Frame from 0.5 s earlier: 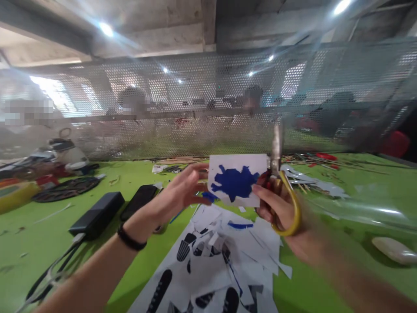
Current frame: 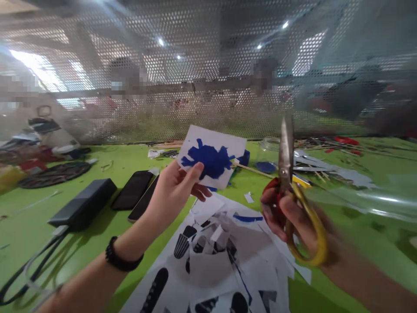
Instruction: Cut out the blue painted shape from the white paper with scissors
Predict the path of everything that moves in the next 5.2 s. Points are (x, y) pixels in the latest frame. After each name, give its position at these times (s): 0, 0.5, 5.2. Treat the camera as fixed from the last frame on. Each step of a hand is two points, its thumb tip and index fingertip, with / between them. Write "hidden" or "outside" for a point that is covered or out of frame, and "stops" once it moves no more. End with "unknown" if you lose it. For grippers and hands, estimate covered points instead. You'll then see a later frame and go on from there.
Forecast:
white paper with blue painted shape: (212, 157) (207, 147) (226, 164)
scissors with yellow and red handles: (288, 190) (271, 221) hidden
left hand: (213, 163)/(200, 171) (197, 153)/(195, 171) (220, 171)/(215, 202)
right hand: (273, 196)/(261, 205) (257, 254)/(247, 235) unknown

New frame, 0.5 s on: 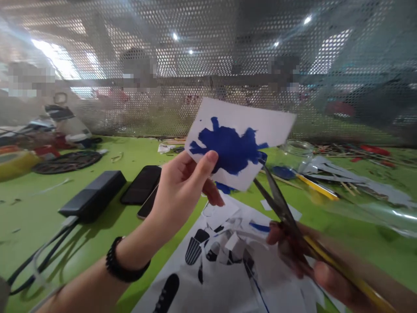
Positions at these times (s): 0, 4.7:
white paper with blue painted shape: (235, 144) (260, 165)
left hand: (223, 150)/(217, 171) (251, 173)/(244, 210)

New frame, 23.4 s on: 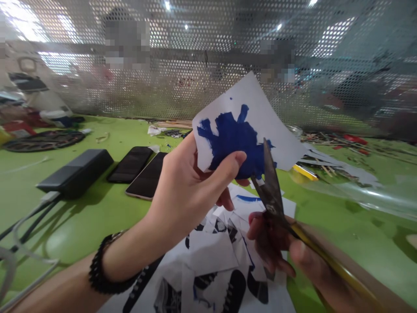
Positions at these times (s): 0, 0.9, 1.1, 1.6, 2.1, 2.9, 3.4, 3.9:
left hand: (244, 154)/(232, 164) (245, 154)/(231, 164) (248, 153)/(230, 164) (259, 153)/(234, 160) (257, 154)/(234, 161) (259, 152)/(233, 162) (258, 153)/(229, 162) (253, 151)/(230, 161)
right hand: (256, 227)/(236, 207) (277, 234)/(248, 236) (250, 230)/(242, 215) (247, 216)/(238, 208) (274, 231)/(255, 247) (275, 234)/(257, 251) (277, 234)/(253, 249) (282, 237)/(257, 253)

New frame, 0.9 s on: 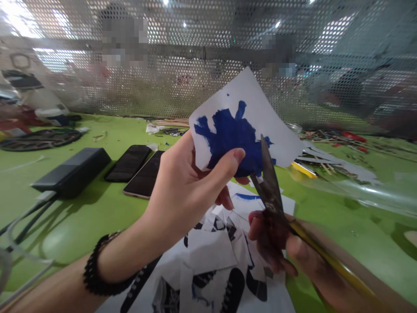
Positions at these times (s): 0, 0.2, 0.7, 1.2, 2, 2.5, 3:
left hand: (244, 152)/(229, 162) (247, 151)/(229, 161) (258, 150)/(233, 157) (256, 151)/(232, 158) (258, 149)/(231, 160) (257, 150)/(228, 159) (252, 148)/(228, 158)
right hand: (276, 232)/(247, 234) (249, 228)/(240, 213) (246, 215)/(237, 207) (273, 230)/(254, 245) (274, 232)/(255, 249) (276, 233)/(252, 248) (281, 235)/(256, 252)

